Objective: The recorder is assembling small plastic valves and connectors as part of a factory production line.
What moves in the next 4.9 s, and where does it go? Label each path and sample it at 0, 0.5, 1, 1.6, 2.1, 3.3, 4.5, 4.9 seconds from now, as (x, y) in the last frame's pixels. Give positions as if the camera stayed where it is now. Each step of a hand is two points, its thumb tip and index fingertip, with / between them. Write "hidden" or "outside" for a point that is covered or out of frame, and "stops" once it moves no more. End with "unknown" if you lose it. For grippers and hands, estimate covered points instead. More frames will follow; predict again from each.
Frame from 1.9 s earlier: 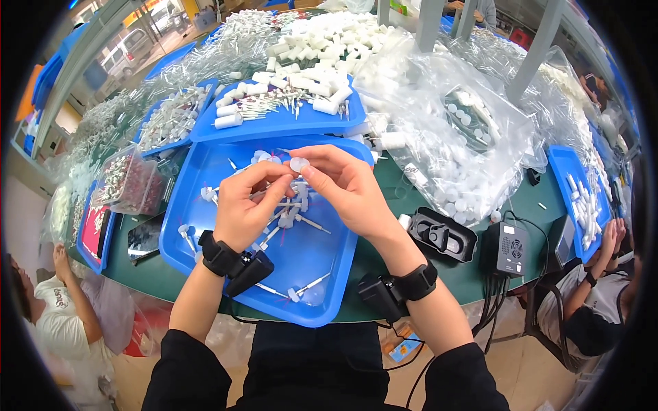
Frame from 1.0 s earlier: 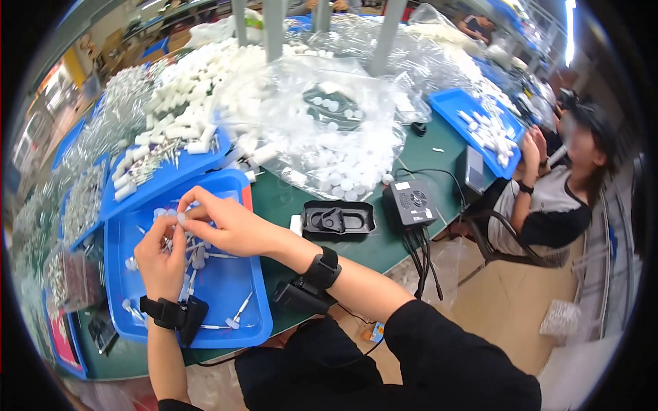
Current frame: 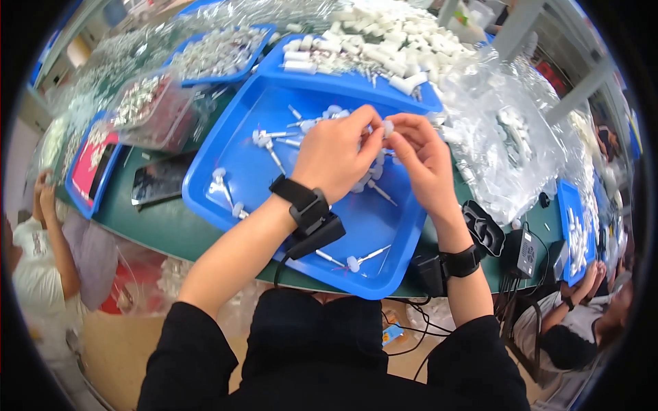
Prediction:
white stem with red wires: hidden (384, 126) (379, 129) (378, 139) (382, 140) hidden hidden hidden
left hand: (379, 131)/(375, 129) (380, 126)/(378, 124) (374, 129)/(378, 124) (365, 137)/(370, 133) (368, 138)/(375, 136) (344, 118)/(337, 104) (353, 114)/(349, 102) (354, 105)/(366, 115)
right hand: (395, 137)/(391, 123) (400, 134)/(393, 116) (392, 140)/(389, 123) (391, 148)/(392, 134) (392, 151)/(392, 136) (600, 256)/(603, 233) (405, 80)/(406, 80) (356, 138)/(361, 135)

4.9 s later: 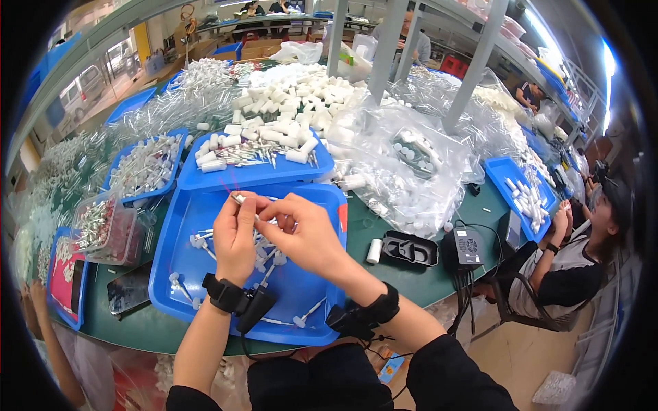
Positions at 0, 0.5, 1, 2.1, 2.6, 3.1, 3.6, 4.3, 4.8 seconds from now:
white stem with red wires: (240, 198) (237, 197) (257, 225) hidden hidden (284, 213) (281, 212) (287, 223) (289, 217)
translucent round plastic cap: hidden hidden hidden (264, 205) (279, 199) (299, 208) (308, 203) (300, 218) (302, 217)
white stem with red wires: hidden (242, 209) hidden hidden hidden (260, 222) (261, 224) (266, 227) (269, 229)
left hand: (250, 200)/(263, 203) (244, 199)/(251, 182) (253, 199)/(258, 231) (245, 209)/(251, 220) (263, 205)/(270, 214) (281, 215)/(287, 224) (279, 214)/(289, 226) (288, 221)/(297, 237) (287, 223)/(289, 227)
right hand: (260, 226)/(265, 220) (403, 150)/(405, 148) (415, 161)/(414, 153) (268, 212)/(266, 199) (289, 197)/(282, 186) (309, 206)/(295, 196) (311, 208)/(308, 199) (305, 224)/(298, 206) (305, 226)/(298, 208)

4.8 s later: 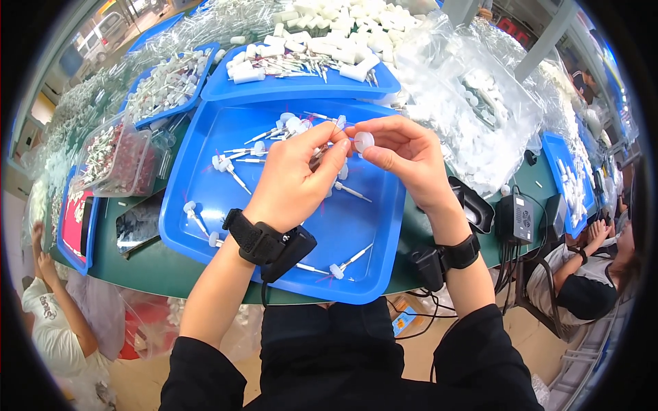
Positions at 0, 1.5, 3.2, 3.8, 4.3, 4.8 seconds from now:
white stem with red wires: (347, 140) (346, 147) (337, 138) (332, 142) (326, 144) (335, 145)
translucent round plastic cap: (364, 142) (356, 144) (348, 129) (349, 138) (345, 141) (353, 146)
left hand: (344, 146)/(344, 153) (342, 150)/(336, 149) (318, 141)/(315, 140) (292, 113)/(300, 125) (291, 117)/(298, 141) (298, 125)/(300, 146)
right hand: (368, 153)/(360, 129) (361, 157)/(357, 132) (350, 144)/(354, 125) (349, 152)/(351, 140) (345, 159)/(346, 143) (347, 159)/(348, 145)

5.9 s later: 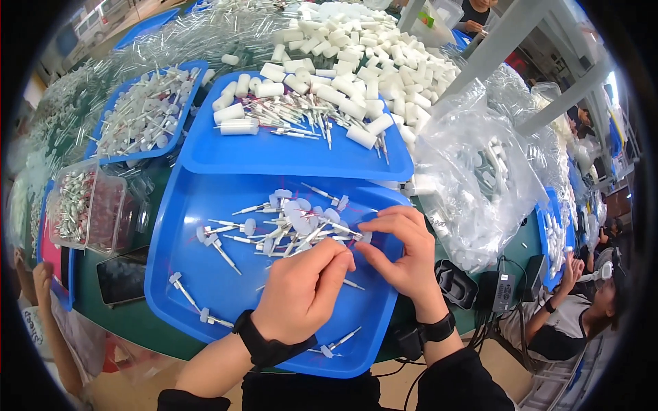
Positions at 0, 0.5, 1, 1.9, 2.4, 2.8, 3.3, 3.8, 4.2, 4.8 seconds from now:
white stem with red wires: hidden hidden hidden hidden hidden hidden (335, 256) (332, 247) (298, 229) (294, 235)
left hand: (344, 256)/(348, 264) (308, 246)/(314, 256) (292, 226)/(292, 238) (263, 198)/(264, 189) (275, 207)/(292, 198) (328, 234)/(347, 237) (333, 234)/(363, 218) (316, 214)/(332, 211) (299, 200)/(317, 188) (292, 202)/(304, 194)
right hand: (363, 247)/(367, 231) (356, 245)/(363, 229) (334, 236)/(347, 223) (328, 236)/(348, 220) (349, 220)/(362, 206) (354, 101)/(360, 91) (350, 89)/(356, 76) (401, 117)/(393, 109) (434, 191)/(445, 160) (427, 194)/(425, 176)

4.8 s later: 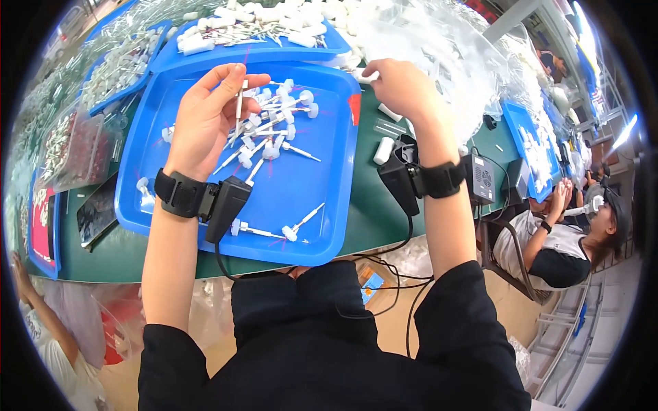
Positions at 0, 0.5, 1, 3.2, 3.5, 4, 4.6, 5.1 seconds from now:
white stem with red wires: (240, 103) (246, 96) (224, 101) hidden hidden hidden (282, 97) (285, 100)
translucent round plastic cap: hidden (383, 81) hidden (256, 87) (281, 97) (274, 86) (294, 92) (296, 97)
left hand: (233, 66)/(247, 69) (226, 67)/(247, 68) (212, 66)/(233, 61) (205, 105)/(208, 90) (245, 101)/(250, 98) (251, 103)/(256, 102) (275, 100)/(281, 97) (273, 102)/(282, 102)
right hand: (375, 83)/(372, 71) (374, 82)/(371, 72) (375, 69)/(367, 60) (266, 108)/(271, 98) (278, 113)/(285, 97) (275, 101)/(280, 89) (298, 100)/(296, 86) (295, 108)/(297, 96)

